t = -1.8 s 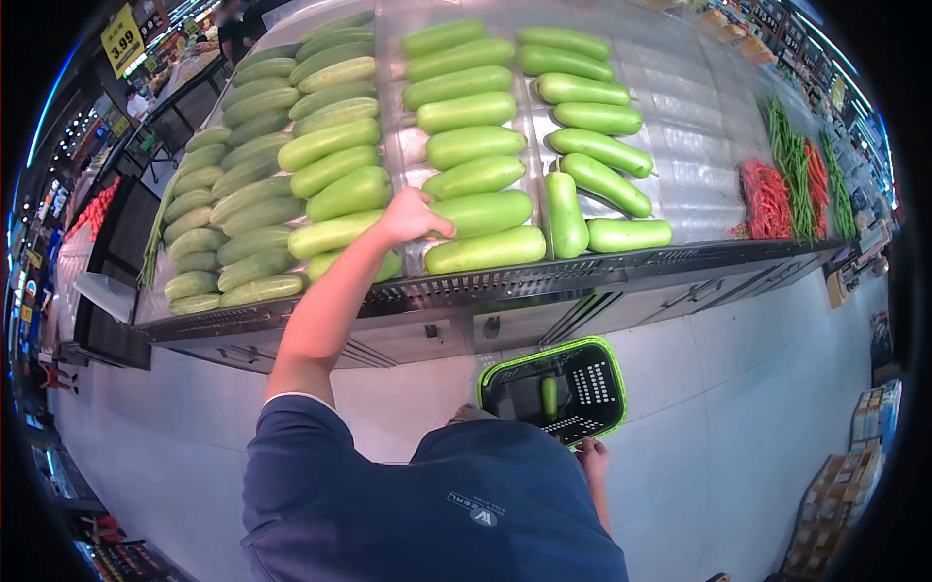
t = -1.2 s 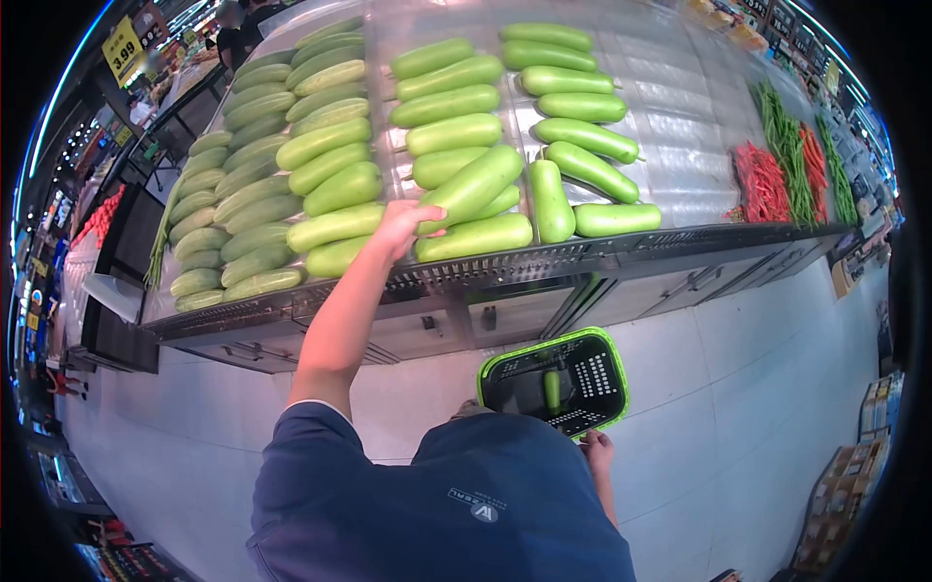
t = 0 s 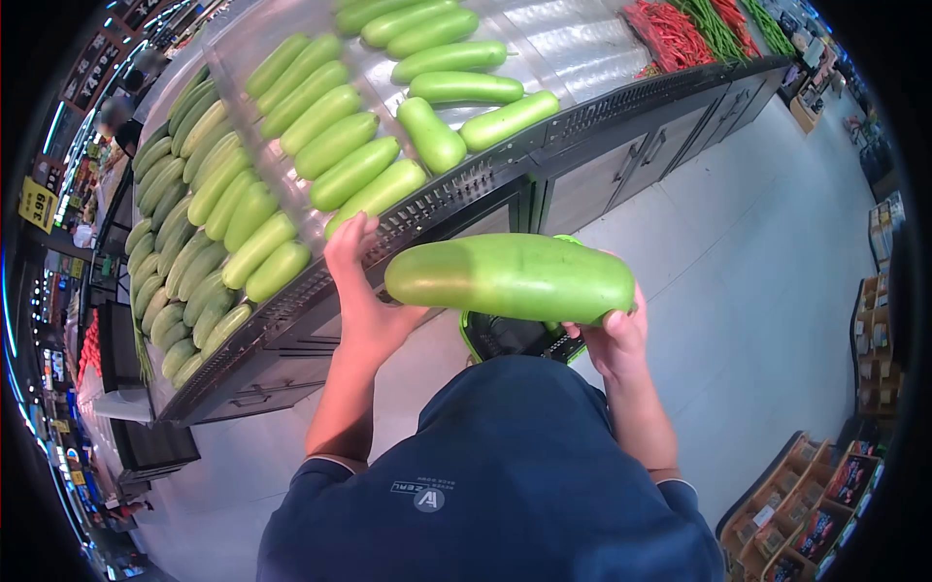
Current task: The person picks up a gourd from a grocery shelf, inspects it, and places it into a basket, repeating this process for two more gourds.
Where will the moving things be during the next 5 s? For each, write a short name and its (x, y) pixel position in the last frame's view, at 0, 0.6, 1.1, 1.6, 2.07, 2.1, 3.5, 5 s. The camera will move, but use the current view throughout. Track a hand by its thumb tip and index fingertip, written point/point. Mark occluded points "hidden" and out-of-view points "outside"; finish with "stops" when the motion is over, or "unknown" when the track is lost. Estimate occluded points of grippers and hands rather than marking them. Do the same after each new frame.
light green gourd: (510, 276) (515, 282) (513, 288) (509, 289) (518, 287) (519, 287) (508, 315) (441, 290)
left hand: (443, 282)/(364, 215) (514, 346)/(515, 286) (518, 329)/(513, 282) (516, 334)/(516, 279) (511, 332)/(514, 282) (508, 330)/(511, 282) (498, 371)/(500, 267) (439, 314)/(433, 242)
right hand: (616, 317)/(591, 257) (595, 351)/(614, 265) (574, 368)/(611, 282) (571, 372)/(610, 286) (582, 371)/(615, 287) (583, 370)/(616, 286) (554, 355)/(561, 284) (510, 335)/(530, 274)

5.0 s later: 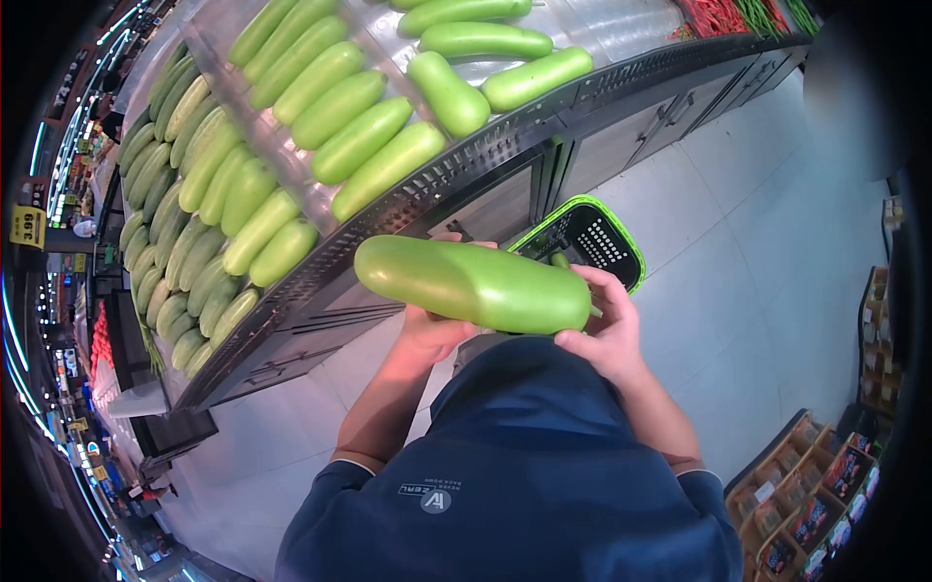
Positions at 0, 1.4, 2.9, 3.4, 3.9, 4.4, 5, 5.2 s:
light green gourd: (475, 284) (565, 307) (581, 263) stops
left hand: (482, 328)/(467, 233) (545, 292)/(556, 308) (480, 364)/(479, 368) (482, 342)/(475, 345) (392, 237)/(382, 228) (346, 175)/(321, 145) (332, 171)/(321, 150) (329, 162)/(329, 145)
right hand: (556, 341)/(577, 267) (582, 321)/(595, 318) (581, 286)/(584, 283) (591, 305)/(592, 307) (596, 310)/(592, 323) (593, 327)/(593, 331) stops

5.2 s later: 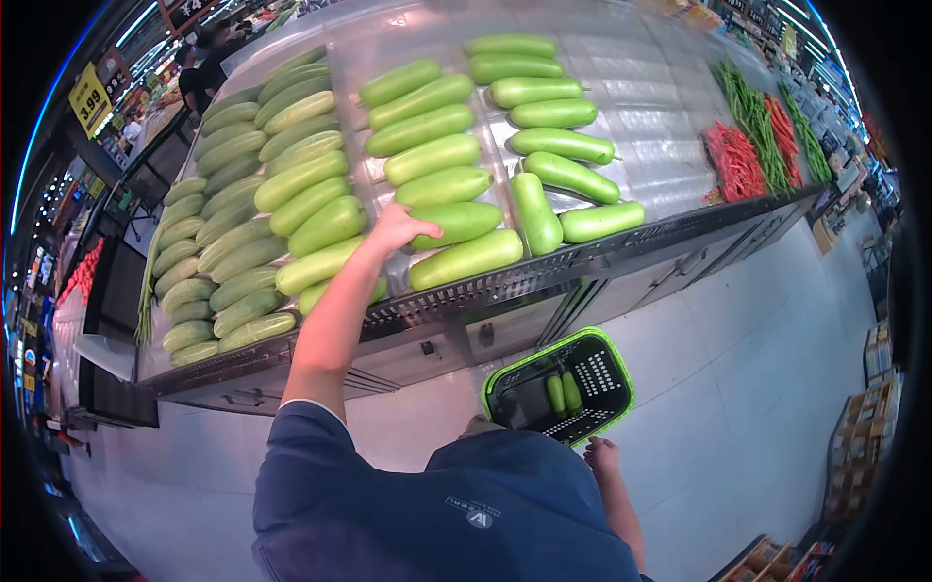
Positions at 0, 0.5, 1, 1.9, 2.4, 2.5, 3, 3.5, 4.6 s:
light green gourd: (454, 224) (460, 230) (449, 213) (619, 319) (633, 355) (630, 358) (623, 363) (623, 374) (610, 379)
left hand: (441, 234)/(439, 219) (439, 250)/(433, 230) (419, 229)/(425, 226) (595, 366)/(610, 345) (627, 382)/(626, 360) (641, 381)/(631, 348) (637, 372)/(632, 351) (643, 398)/(652, 339) (628, 399)/(632, 336)
right hand: (594, 437)/(593, 442) (596, 447)/(594, 450) (601, 438)/(599, 441) (617, 393)/(627, 342) (635, 407)/(651, 372) (634, 414)/(659, 377) (644, 419)/(685, 392) (650, 440)/(668, 386) (639, 440)/(678, 385)

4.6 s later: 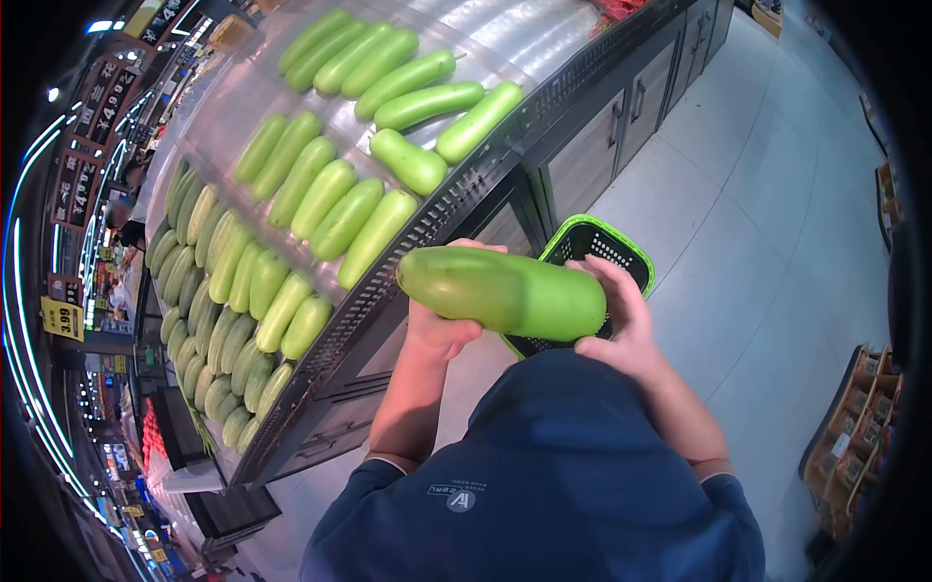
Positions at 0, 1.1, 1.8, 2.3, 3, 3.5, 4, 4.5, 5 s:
light green gourd: (502, 292) (509, 296) (518, 316) (519, 306) (505, 297) (539, 311) (598, 295) (576, 307) (571, 306)
left hand: (481, 322)/(476, 241) (493, 325)/(488, 260) (513, 360)/(506, 274) (503, 359)/(501, 268) (472, 293)/(489, 275) (512, 292)/(527, 294) (530, 356)/(532, 362) (548, 369)/(550, 374) (541, 380)/(542, 384)
right hand: (573, 348)/(597, 260) (568, 331)/(594, 272) (560, 357)/(571, 291) (571, 331)/(597, 298) (557, 328)/(568, 277) (569, 341)/(568, 308) (596, 298)/(608, 307) (578, 315)/(586, 312) (576, 318)/(585, 311)

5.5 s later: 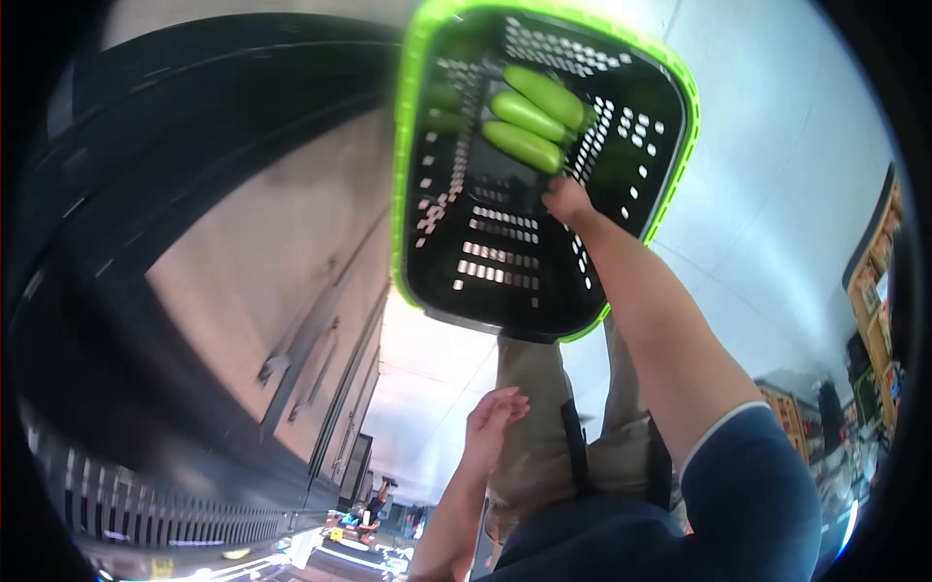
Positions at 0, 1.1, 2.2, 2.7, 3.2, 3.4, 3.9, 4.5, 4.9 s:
light green gourd with stem: (172, 528) (172, 528) (187, 578) outside outside outside outside outside hidden
left hand: (510, 404)/(518, 390) (216, 568)/(191, 553) outside/(195, 573) outside outside outside outside outside unknown
right hand: (546, 200)/(553, 193) (562, 490)/(565, 471) (643, 454)/(646, 433) (654, 448)/(661, 424) (665, 450)/(669, 425) (664, 453)/(666, 429) (667, 452)/(668, 433) unknown

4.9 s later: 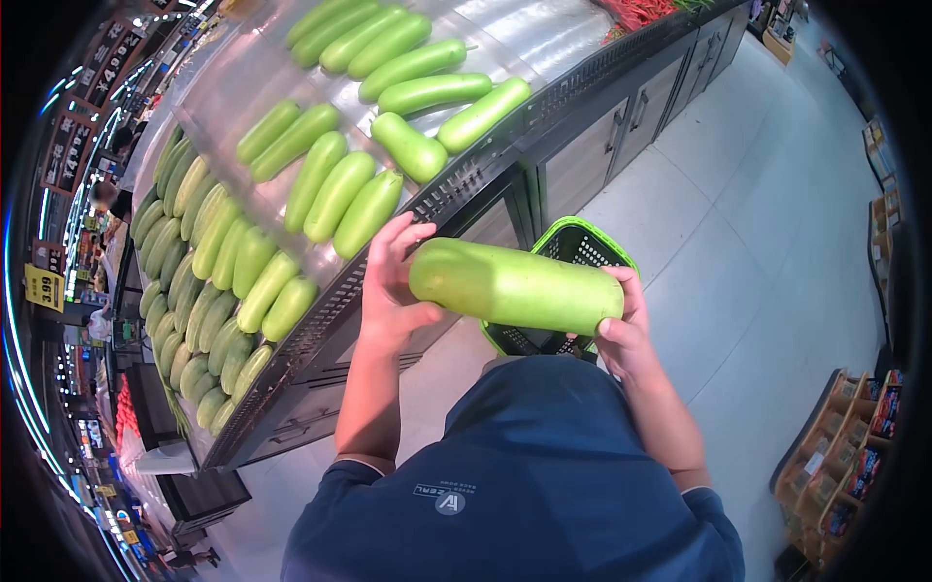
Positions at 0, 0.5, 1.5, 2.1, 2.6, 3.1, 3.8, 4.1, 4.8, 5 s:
light green gourd with stem: (515, 287) (517, 283) (511, 295) (508, 298) (509, 293) (492, 306) (525, 316) (566, 327) (570, 288) (573, 294)
left hand: (452, 319)/(417, 217) (459, 294)/(476, 256) (502, 338)/(481, 253) (480, 337)/(468, 254) (441, 299)/(446, 261) (430, 335)/(435, 259) (473, 302)/(488, 295) (437, 412)/(434, 415) (507, 358)/(500, 353) (518, 353)/(511, 352)
right hand: (601, 323)/(603, 272) (576, 347)/(612, 298) (568, 342)/(573, 280) (558, 347)/(592, 279) (552, 332)/(608, 267) (556, 346)/(572, 285) (562, 317)/(568, 318) (569, 325)/(593, 328) (574, 289)/(582, 298) (583, 301)/(581, 310)

